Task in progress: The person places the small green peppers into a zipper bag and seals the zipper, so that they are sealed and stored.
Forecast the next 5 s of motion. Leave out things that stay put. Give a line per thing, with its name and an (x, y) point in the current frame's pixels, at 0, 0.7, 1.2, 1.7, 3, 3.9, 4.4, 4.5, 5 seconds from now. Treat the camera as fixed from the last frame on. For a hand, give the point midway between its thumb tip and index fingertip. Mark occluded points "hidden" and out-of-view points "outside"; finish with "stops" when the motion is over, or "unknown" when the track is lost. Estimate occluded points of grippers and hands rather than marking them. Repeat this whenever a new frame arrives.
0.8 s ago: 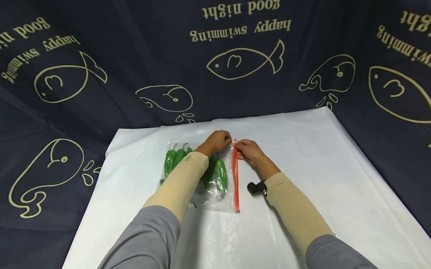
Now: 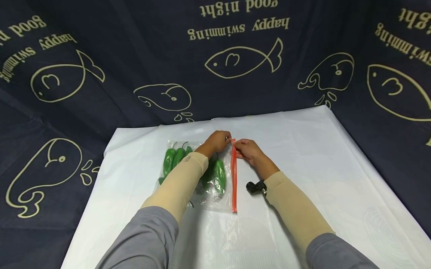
right hand: (234, 145) (233, 146) (233, 147) (232, 145) (231, 149) (231, 155) (232, 158) (232, 159) (231, 165)

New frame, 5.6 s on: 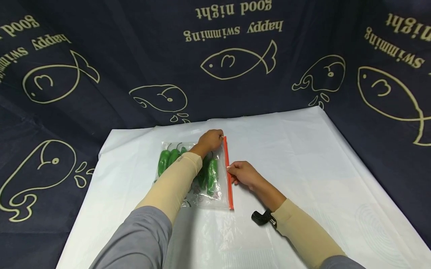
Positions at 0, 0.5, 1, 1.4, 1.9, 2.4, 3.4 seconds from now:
right hand: (228, 172) (229, 180) (230, 186) (231, 192) (234, 201) (237, 209) (239, 212)

